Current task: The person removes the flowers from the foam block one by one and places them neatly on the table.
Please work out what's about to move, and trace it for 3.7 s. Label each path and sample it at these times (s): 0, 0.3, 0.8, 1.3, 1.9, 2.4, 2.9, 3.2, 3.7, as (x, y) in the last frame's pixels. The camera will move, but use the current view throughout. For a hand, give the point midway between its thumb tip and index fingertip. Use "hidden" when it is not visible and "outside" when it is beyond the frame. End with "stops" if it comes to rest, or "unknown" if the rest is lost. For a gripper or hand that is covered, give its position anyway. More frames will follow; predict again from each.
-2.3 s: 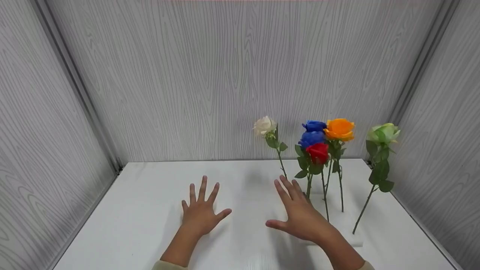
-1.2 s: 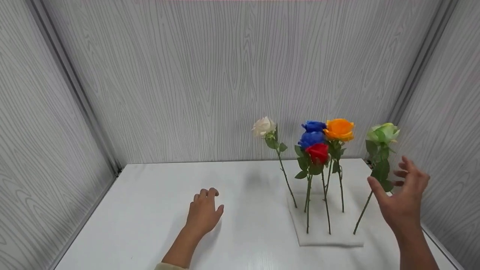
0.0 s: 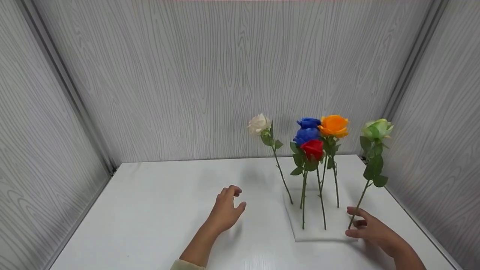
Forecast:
left hand: (241, 194) (248, 196) (261, 200) (286, 205) (301, 203) stops

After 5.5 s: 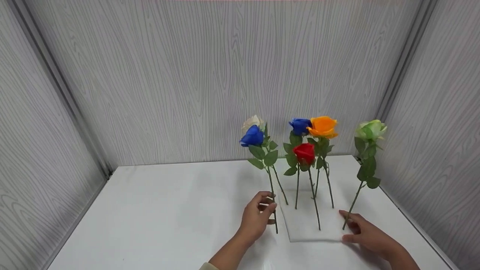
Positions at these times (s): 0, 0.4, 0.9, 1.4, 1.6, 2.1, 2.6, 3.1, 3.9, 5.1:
blue rose: (269, 170) (258, 174) (253, 181) (251, 185) (252, 186) (258, 189) (263, 193) (264, 200) stops
left hand: (273, 196) (263, 199) (257, 206) (253, 207) (255, 207) (259, 208) (264, 210) (266, 214) (266, 216) (266, 218)

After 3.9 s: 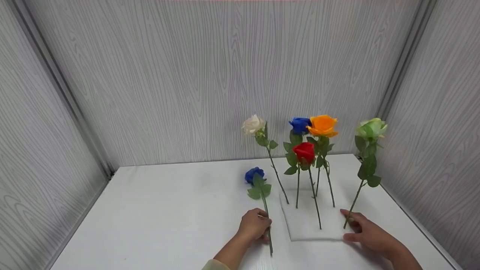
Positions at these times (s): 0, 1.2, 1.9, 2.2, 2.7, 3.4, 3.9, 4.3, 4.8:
left hand: (267, 215) (267, 218) (267, 217) (268, 215) (282, 208) (295, 198) (296, 194) stops

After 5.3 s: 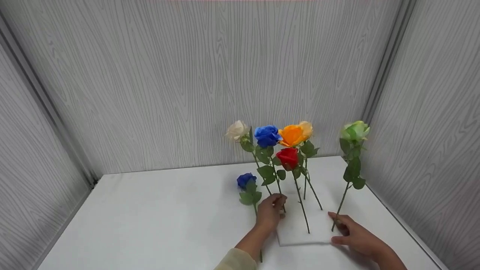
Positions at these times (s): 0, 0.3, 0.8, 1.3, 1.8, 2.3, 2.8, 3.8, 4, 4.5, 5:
blue rose: (273, 165) (269, 165) (261, 162) (258, 160) (256, 163) (254, 165) (249, 170) (236, 179) (236, 180) (230, 183) (225, 188)
orange rose: (301, 165) (298, 165) (284, 172) stops
left hand: (283, 195) (282, 195) (274, 194) (270, 192) (267, 192) (264, 194) (259, 198) (243, 208) (243, 209) (237, 212) (231, 215)

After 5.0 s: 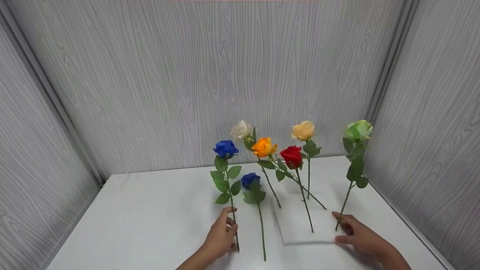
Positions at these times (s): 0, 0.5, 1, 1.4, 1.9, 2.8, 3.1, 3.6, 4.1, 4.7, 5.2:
blue rose: (229, 187) (226, 193) (228, 202) (230, 206) (231, 209) stops
left hand: (235, 214) (231, 218) (230, 222) (231, 224) (232, 225) (232, 226) (231, 227) (232, 230) (232, 230) (236, 223) (250, 216)

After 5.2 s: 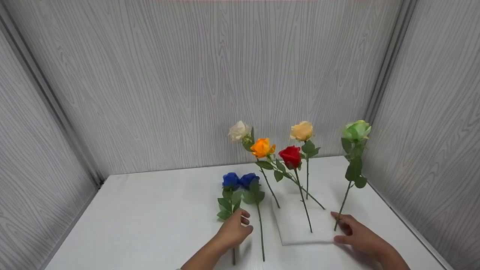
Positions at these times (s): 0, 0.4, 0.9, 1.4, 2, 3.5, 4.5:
orange rose: (283, 173) (283, 173) (283, 173) (283, 173) (283, 173) (283, 184) (280, 185)
left hand: (249, 217) (260, 210) (280, 203) (291, 201) (301, 197) (304, 192) (302, 191)

